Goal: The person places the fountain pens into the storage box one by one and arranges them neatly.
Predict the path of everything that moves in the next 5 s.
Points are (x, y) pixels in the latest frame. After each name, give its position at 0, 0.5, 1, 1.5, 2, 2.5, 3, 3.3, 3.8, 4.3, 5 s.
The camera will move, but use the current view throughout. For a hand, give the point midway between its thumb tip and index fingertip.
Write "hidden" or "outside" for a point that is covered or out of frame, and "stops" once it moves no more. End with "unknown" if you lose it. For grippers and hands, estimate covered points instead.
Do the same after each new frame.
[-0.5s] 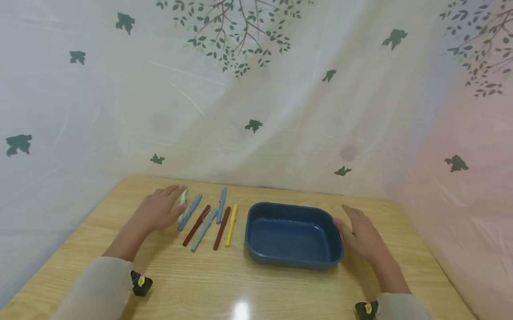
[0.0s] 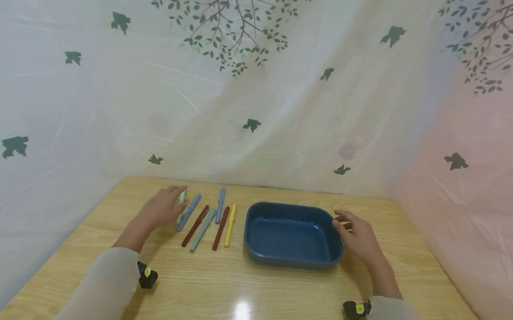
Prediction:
pale green fountain pen: (181, 205) (181, 206) (180, 204) (178, 204) (176, 203) (176, 194) (180, 186) (184, 183) (193, 181) (209, 179) (233, 183)
left hand: (188, 195) (186, 196) (184, 196) (181, 203) (179, 199) (179, 189) (183, 182) (188, 179) (197, 176) (212, 175) (237, 180)

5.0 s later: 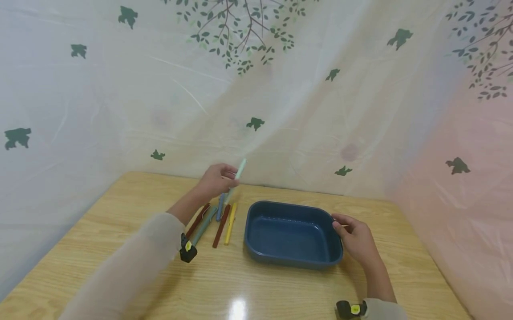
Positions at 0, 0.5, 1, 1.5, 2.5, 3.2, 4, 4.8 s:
pale green fountain pen: (236, 181) (254, 184) (270, 194) (292, 209) (308, 231) (313, 237) stops
left hand: (239, 178) (257, 181) (274, 190) (296, 207) (312, 228) (315, 235) (317, 241) (316, 242)

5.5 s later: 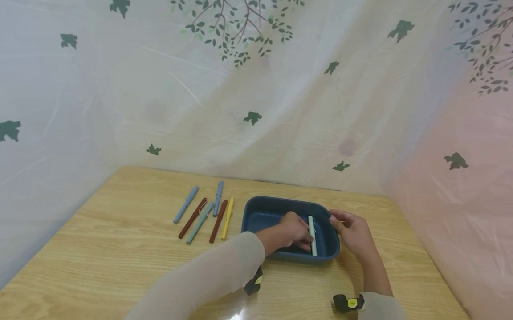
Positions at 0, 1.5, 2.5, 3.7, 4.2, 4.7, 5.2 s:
left hand: (313, 236) (297, 211) (262, 191) (201, 193) (189, 203) stops

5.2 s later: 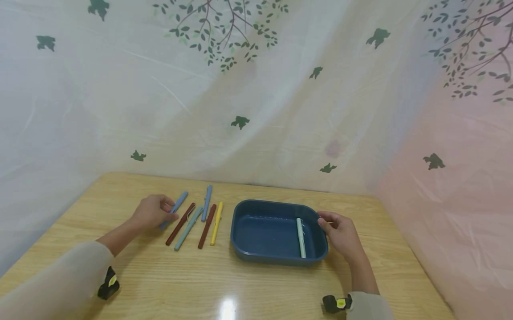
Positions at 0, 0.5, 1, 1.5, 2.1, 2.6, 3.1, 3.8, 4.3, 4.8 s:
blue fountain pen: (174, 210) (172, 211) (170, 208) (175, 206) (172, 208) (168, 210) (169, 205) (178, 196) (188, 191) (201, 189)
left hand: (176, 211) (172, 212) (170, 207) (170, 207) (169, 209) (169, 209) (170, 202) (179, 194) (189, 188) (203, 186)

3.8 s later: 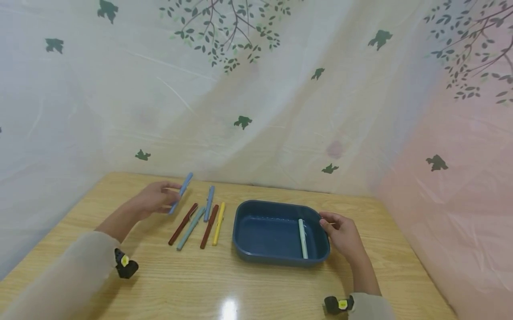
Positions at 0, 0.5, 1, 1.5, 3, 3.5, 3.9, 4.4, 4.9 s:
blue fountain pen: (181, 193) (191, 188) (204, 187) (218, 186) (256, 194) (269, 201) (279, 212) (287, 226) (291, 234)
left hand: (182, 192) (192, 186) (206, 184) (219, 185) (258, 193) (271, 200) (281, 212) (288, 226) (292, 235)

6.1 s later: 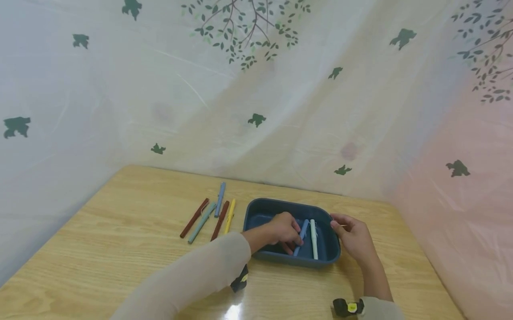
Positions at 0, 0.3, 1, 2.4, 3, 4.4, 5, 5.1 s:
left hand: (302, 240) (301, 240) (305, 237) (297, 218) (278, 201) (217, 199) (197, 209) (196, 210)

